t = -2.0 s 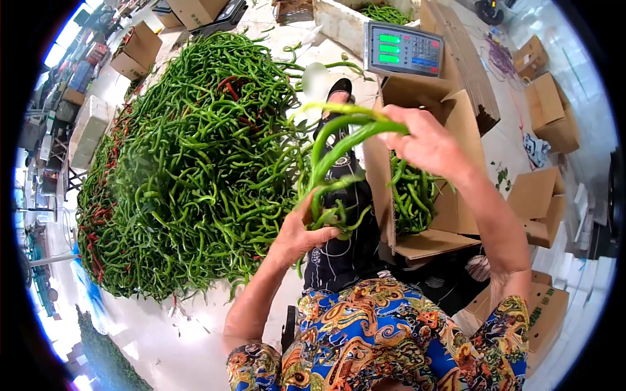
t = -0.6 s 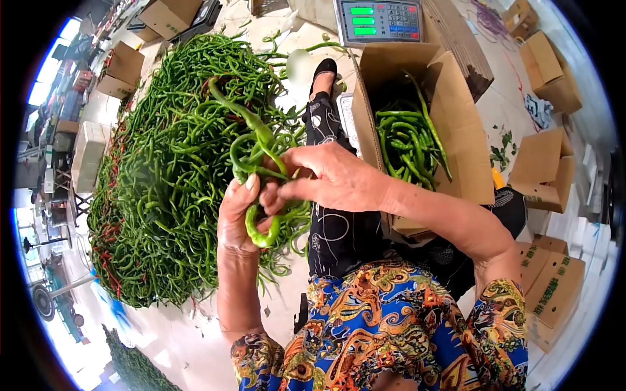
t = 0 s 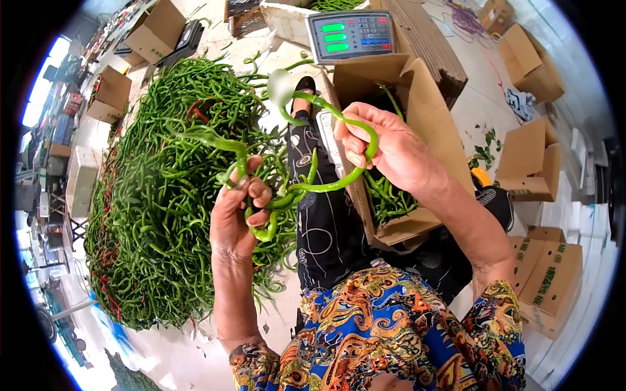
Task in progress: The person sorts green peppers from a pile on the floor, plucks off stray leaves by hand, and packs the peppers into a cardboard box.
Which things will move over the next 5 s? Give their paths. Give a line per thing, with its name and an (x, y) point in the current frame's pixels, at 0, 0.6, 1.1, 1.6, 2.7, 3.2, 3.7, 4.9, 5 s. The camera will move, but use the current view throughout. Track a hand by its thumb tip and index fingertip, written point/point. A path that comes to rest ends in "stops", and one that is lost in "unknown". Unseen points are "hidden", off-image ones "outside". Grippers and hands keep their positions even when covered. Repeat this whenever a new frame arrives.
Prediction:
bunch of curly green peppers: (254, 186) (263, 232) (264, 235) (243, 231) (302, 201) (348, 207) (420, 172) hidden hidden
left hand: (241, 184)/(256, 159) (235, 227)/(251, 200) (232, 229)/(245, 207) (223, 226)/(229, 211) (246, 240)/(278, 211) (291, 253)/(277, 219) (281, 240)/(284, 229) (237, 249)/(219, 249) (238, 245)/(220, 246)
right hand: (351, 116)/(343, 138) (332, 274)/(341, 247) (337, 259)/(342, 225) (317, 242)/(316, 240) (277, 233)/(283, 214) (359, 163)/(321, 170) (425, 147)/(393, 154) (367, 251)/(358, 234) (370, 248)/(359, 233)

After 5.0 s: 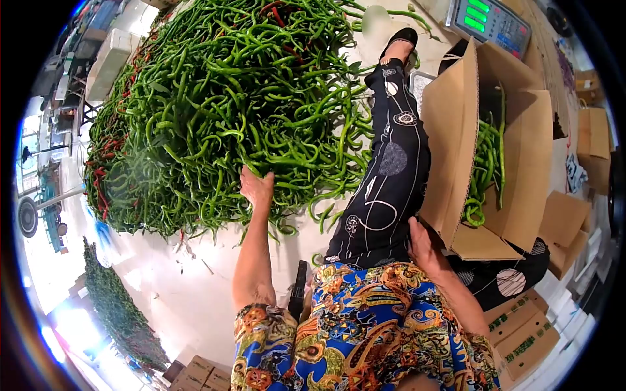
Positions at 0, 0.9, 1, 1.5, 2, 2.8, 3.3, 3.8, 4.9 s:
open cardboard packing box: (487, 158) (487, 158) (487, 158) (487, 158) (487, 158) (487, 158) (487, 158) (487, 158) (462, 169)
bunch of long green peppers: (274, 166) (276, 170) (278, 169) (237, 148) (236, 150) (337, 159) (482, 172) (518, 160) hidden
left hand: (268, 173)/(247, 167) (274, 192)/(261, 177) (275, 192)/(260, 175) (215, 140)/(212, 126) (174, 171)/(198, 126) (310, 195)/(310, 116) (465, 137)/(461, 134) (509, 125)/(506, 97) (455, 97)/(461, 92)
right hand: (415, 237)/(416, 219) (413, 246)/(414, 240) (409, 247)/(412, 241) (396, 266)/(396, 250) (346, 224)/(334, 211) (420, 179)/(404, 125) (537, 229)/(543, 146) (554, 175)/(564, 160) (527, 210)/(518, 204)

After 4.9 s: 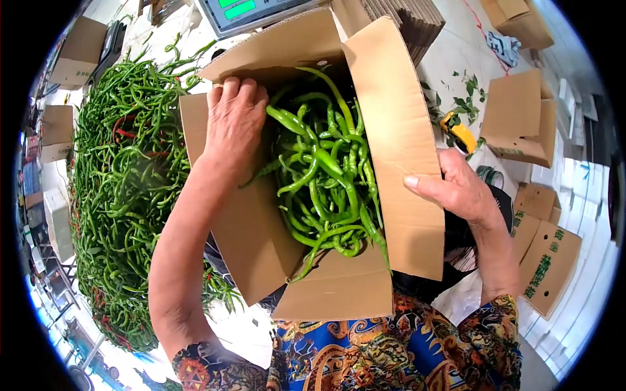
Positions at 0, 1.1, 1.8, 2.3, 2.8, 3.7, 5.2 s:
open cardboard packing box: (318, 171) (336, 160) (355, 141) stops
bunch of green peppers: hidden hidden hidden (205, 222) (193, 228) (212, 189) (153, 261)
left hand: (253, 113)/(258, 100) (257, 197)/(265, 185) (239, 249)/(207, 231) (225, 236)/(217, 219) (202, 247)/(193, 235) (221, 215)/(219, 190) (126, 260)/(131, 233)
right hand: (411, 179)/(400, 173) (421, 126)/(412, 120) (432, 114)/(431, 100) (432, 115)/(432, 104) (431, 116)/(429, 105) (429, 115)/(427, 108) (173, 320)/(157, 293)

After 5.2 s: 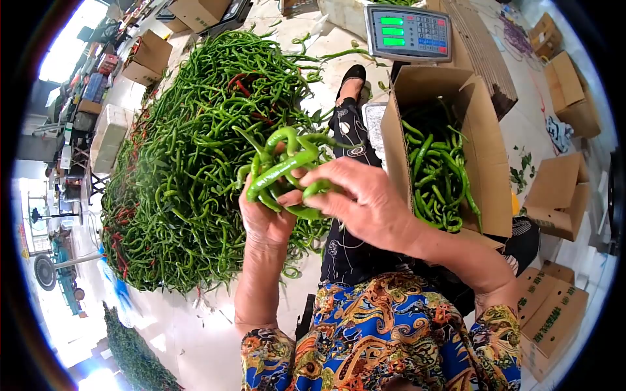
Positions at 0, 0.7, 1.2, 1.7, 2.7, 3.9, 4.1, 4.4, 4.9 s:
bunch of green peppers: (286, 171) (351, 159) (367, 161) (383, 166) (444, 188) hidden hidden hidden hidden
bunch of green peppers: hidden hidden hidden hidden hidden (335, 160) (315, 160) (301, 156) (283, 163)
left hand: (252, 161)/(277, 141) (247, 183)/(299, 130) (338, 187)/(329, 154) (371, 192)/(366, 184) (289, 191)/(291, 187) (344, 174)/(346, 166) (323, 172)/(322, 158) (319, 161)/(298, 146) (288, 169)/(280, 159)
right hand: (311, 209)/(312, 180) (360, 151)/(338, 138) (365, 170)/(353, 151) (380, 178)/(363, 158) (465, 213)/(465, 191) (434, 188)/(433, 179) (431, 187)/(430, 178) (428, 190)/(427, 180) (424, 186)/(421, 175)

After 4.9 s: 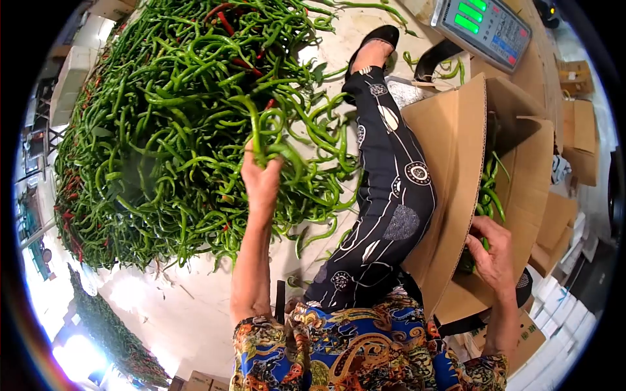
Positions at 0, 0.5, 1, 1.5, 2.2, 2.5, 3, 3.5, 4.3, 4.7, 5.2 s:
bunch of green peppers: (272, 142) (199, 212) (193, 282) (367, 288) (508, 258) (494, 229) hidden hidden hidden hidden hidden
bunch of curved green peppers: hidden hidden hidden hidden hidden hidden (325, 140) (321, 137) (290, 85) (218, 84) (589, 184)
left hand: (279, 154)/(267, 135) (189, 207)/(196, 153) (127, 255)/(140, 158) (336, 321)/(372, 172) (528, 272)/(525, 210) (498, 232)/(514, 198) (339, 155)/(327, 145) (325, 150)/(330, 140) (272, 97)/(269, 76) (213, 81)/(233, 64) (612, 204)/(603, 165)
right hand: (467, 237)/(467, 222) (478, 248)/(476, 233) (358, 319)/(365, 260) (441, 308)/(388, 279) (506, 276)/(502, 252) (506, 249)/(498, 235) (497, 249)/(496, 240) (484, 240)/(480, 232) (482, 234)/(478, 227) (483, 252)/(480, 242) (517, 254)/(516, 246)

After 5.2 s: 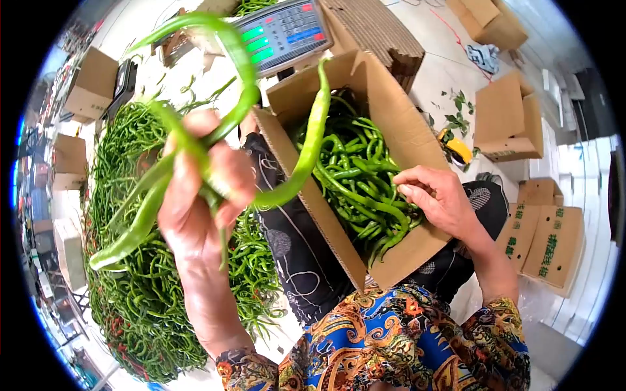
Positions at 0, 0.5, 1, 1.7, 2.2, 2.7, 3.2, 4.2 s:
bunch of curved green peppers: (215, 147) (342, 147) (320, 142) stops
bunch of slender green peppers: hidden hidden hidden hidden (253, 249) (246, 260) (267, 237) (266, 243)
left hand: (178, 163)/(216, 112) (296, 119)/(303, 85) (223, 232)/(219, 225) (195, 240)/(192, 237) (261, 259)/(261, 240) (261, 274)/(263, 265) (274, 238)/(282, 219) (277, 251)/(282, 239)
right hand: (406, 189)/(402, 184) (383, 214)/(381, 195) (383, 202)/(388, 192) (380, 196)/(391, 185) (375, 199)/(380, 182) (376, 198)/(386, 184) (374, 200)/(380, 182) (378, 202)/(382, 187)

